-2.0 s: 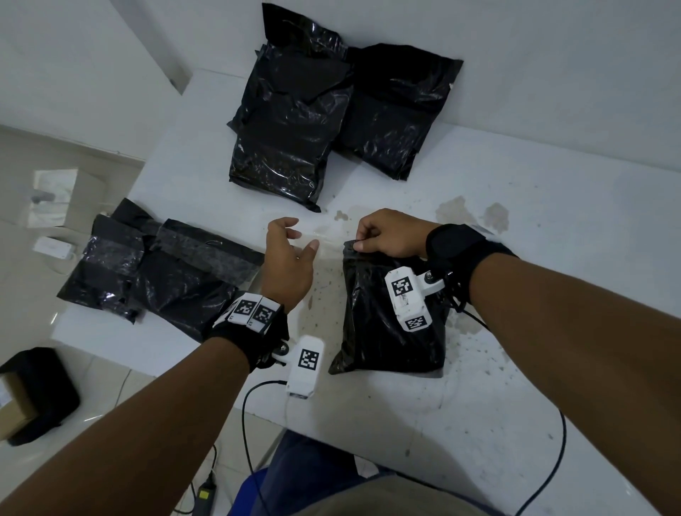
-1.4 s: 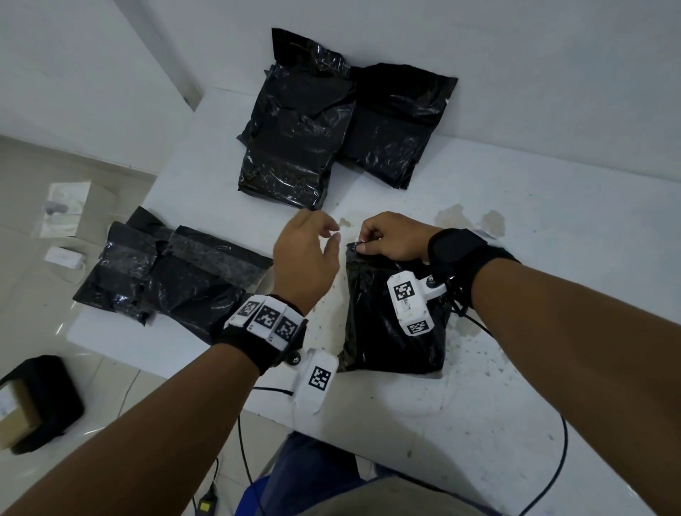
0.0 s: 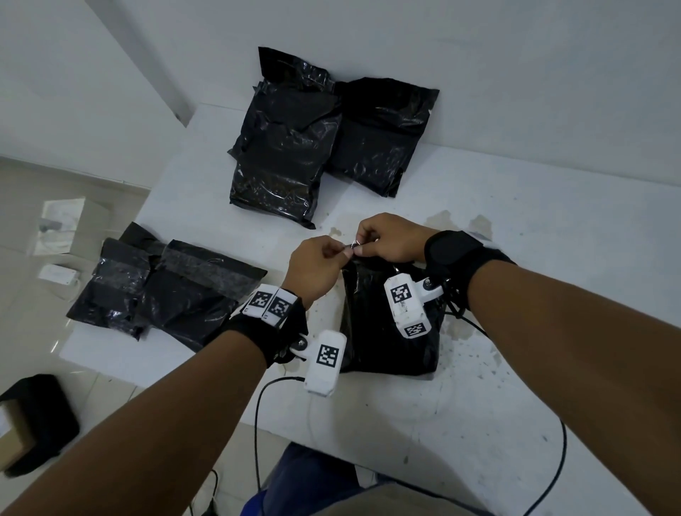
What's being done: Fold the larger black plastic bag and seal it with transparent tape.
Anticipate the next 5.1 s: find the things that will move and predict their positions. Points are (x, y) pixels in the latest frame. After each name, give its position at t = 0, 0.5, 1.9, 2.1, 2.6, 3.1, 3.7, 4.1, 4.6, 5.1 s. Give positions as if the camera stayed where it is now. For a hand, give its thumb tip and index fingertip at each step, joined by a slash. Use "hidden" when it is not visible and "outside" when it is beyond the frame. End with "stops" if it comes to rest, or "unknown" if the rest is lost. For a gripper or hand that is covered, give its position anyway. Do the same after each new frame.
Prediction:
black plastic bag: (388, 316) (388, 314) (387, 306) (386, 306) (384, 304) stops
transparent tape strip: (354, 249) (364, 246) (399, 256) (399, 257) (401, 252) (414, 249) stops
left hand: (350, 248)/(348, 252) (354, 247)/(352, 248) (380, 246)/(380, 213) (373, 246)/(367, 229) (371, 244)/(367, 243) (413, 232)/(410, 235) (419, 237)/(418, 218) (421, 234)/(421, 204) (419, 234)/(422, 198) (419, 234)/(418, 209)
right hand: (354, 250)/(358, 248) (365, 249)/(366, 240) (422, 249)/(421, 249) (422, 250)/(422, 250) (433, 246)/(436, 245) (439, 232)/(441, 238) (441, 231)/(442, 241) (445, 234)/(453, 233) (428, 231)/(420, 247) (436, 225)/(438, 242)

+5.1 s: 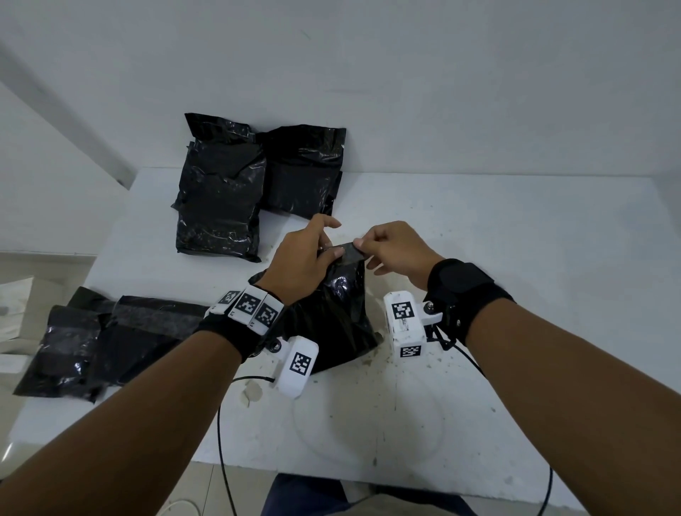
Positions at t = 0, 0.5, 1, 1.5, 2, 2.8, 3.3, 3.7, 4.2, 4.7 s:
black plastic bag: (326, 310) (325, 309) (328, 310) (326, 310) (334, 309) (327, 317) (340, 309) (339, 311) (279, 293) (69, 312)
transparent tape strip: (343, 257) (342, 258) (343, 261) (329, 263) (329, 264) (325, 268) (334, 259) (336, 262) (279, 236) (94, 253)
left hand: (341, 247)/(338, 226) (340, 247)/(334, 251) (345, 248)/(339, 250) (303, 262)/(301, 256) (288, 266)/(281, 272) (290, 262)/(255, 230) (308, 261)/(283, 246) (314, 260)/(286, 245) (241, 238)/(233, 240) (74, 285)/(79, 285)
right hand: (355, 237)/(359, 251) (356, 235)/(359, 250) (356, 242)/(353, 248) (351, 235)/(348, 226) (361, 244)/(361, 245) (360, 263)/(365, 264) (394, 228)/(402, 229) (374, 254)/(374, 257) (295, 271)/(294, 265) (142, 257)/(170, 267)

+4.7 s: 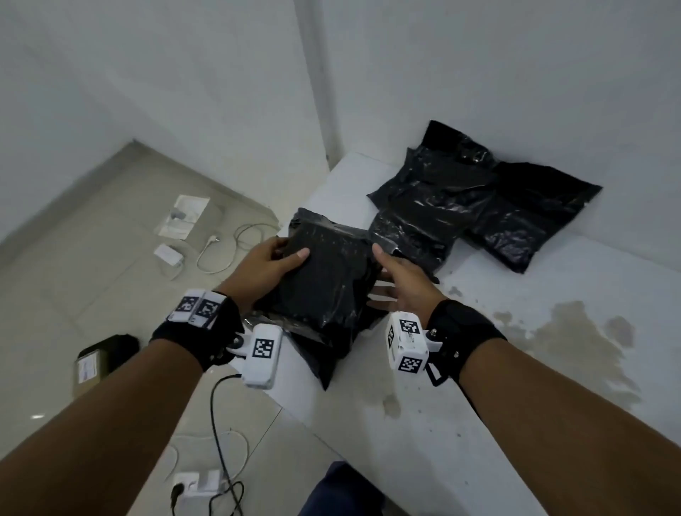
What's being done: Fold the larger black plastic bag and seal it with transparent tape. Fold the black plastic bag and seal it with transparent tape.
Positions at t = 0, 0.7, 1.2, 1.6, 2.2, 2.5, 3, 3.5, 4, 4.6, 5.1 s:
black plastic bag: (319, 277) (277, 288) (280, 300) stops
transparent tape strip: (332, 227) (298, 262) (307, 270) hidden hidden hidden hidden hidden hidden hidden hidden
larger black plastic bag: (431, 213) (431, 213) (431, 213) (424, 210) (423, 220) (434, 227) (499, 276) (548, 344) (538, 334) (517, 326) (500, 339)
left hand: (307, 247)/(302, 246) (262, 269)/(257, 266) (303, 236)/(299, 231) (395, 212)/(385, 203) (400, 219)/(383, 211) (411, 213)/(395, 222) (502, 255)/(477, 259) (553, 293)/(549, 306) (531, 269)/(502, 307) (513, 312)/(516, 304) (478, 305)/(476, 307)
right hand: (368, 246)/(368, 259) (304, 284)/(323, 280) (371, 258)/(386, 257) (439, 230)/(456, 229) (424, 242)/(436, 230) (440, 253)/(449, 241) (544, 300)/(541, 294) (628, 368)/(611, 356) (650, 336)/(618, 342) (591, 318)/(577, 309) (569, 347)/(559, 345)

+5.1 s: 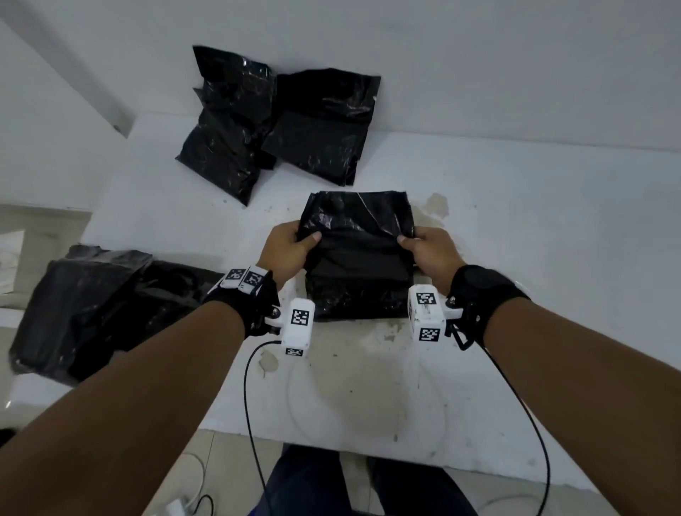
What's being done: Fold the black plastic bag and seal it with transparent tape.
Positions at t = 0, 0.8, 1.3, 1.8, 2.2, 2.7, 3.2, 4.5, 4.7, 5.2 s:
larger black plastic bag: (358, 255) (364, 261) (358, 262) (359, 269) stops
left hand: (317, 232)/(319, 235) (299, 237)/(319, 231) (321, 234)/(312, 244) (325, 259)/(320, 254) (320, 270)/(316, 265) (322, 249)/(315, 266) (320, 252)/(312, 268) (331, 278)/(315, 281) (330, 282)/(317, 280) (336, 277)/(315, 282)
right hand: (400, 238)/(393, 240) (413, 207)/(407, 223) (399, 236)/(407, 212) (407, 264)/(415, 266) (397, 257)/(404, 262) (402, 259)/(398, 259) (401, 261)/(402, 264) (397, 275)/(411, 282) stops

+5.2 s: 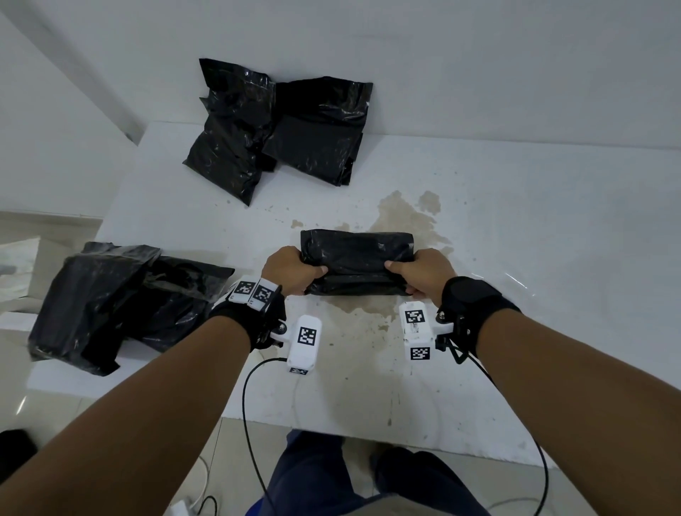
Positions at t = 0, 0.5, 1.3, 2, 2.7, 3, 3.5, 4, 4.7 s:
larger black plastic bag: (356, 262) (353, 262) (334, 254) stops
left hand: (331, 267)/(312, 273) (320, 259)/(294, 243) (458, 274)/(452, 266) (481, 281)/(474, 275) (502, 285)/(495, 279) (503, 286)/(495, 281) (505, 285)/(498, 281) (506, 281)/(499, 277) (541, 273)/(532, 271)
right hand: (387, 262)/(400, 273) (398, 259)/(420, 280) (515, 282)/(519, 295) (595, 320)/(621, 315) (615, 316)/(621, 320) (614, 309)/(620, 309) (622, 309)/(630, 311) (630, 308)/(637, 309) (662, 269)/(672, 272)

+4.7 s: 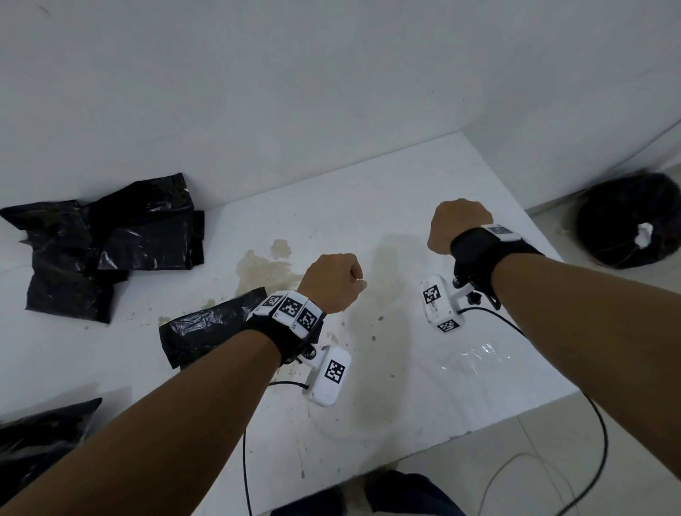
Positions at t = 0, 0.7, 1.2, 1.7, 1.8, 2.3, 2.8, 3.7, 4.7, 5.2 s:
transparent tape strip: (438, 266) (437, 218) (406, 209) (368, 202) (355, 201) (320, 179) (290, 176) (206, 222) (219, 275) (199, 257)
left hand: (364, 278)/(358, 279) (388, 228)/(383, 225) (369, 144)/(396, 183) (317, 146)/(347, 180) (306, 142)/(329, 177) (292, 154)/(302, 172) (279, 203)/(276, 209) (175, 212)/(168, 240) (188, 286)/(174, 295) (182, 299)/(172, 305)
right hand: (445, 237)/(448, 238) (444, 186)/(448, 188) (410, 149)/(409, 146) (369, 156)/(365, 153) (361, 159)/(356, 155) (321, 141)/(326, 138) (304, 142)/(312, 137) (262, 201)/(259, 253) (249, 250)/(256, 248) (243, 220)/(246, 213)

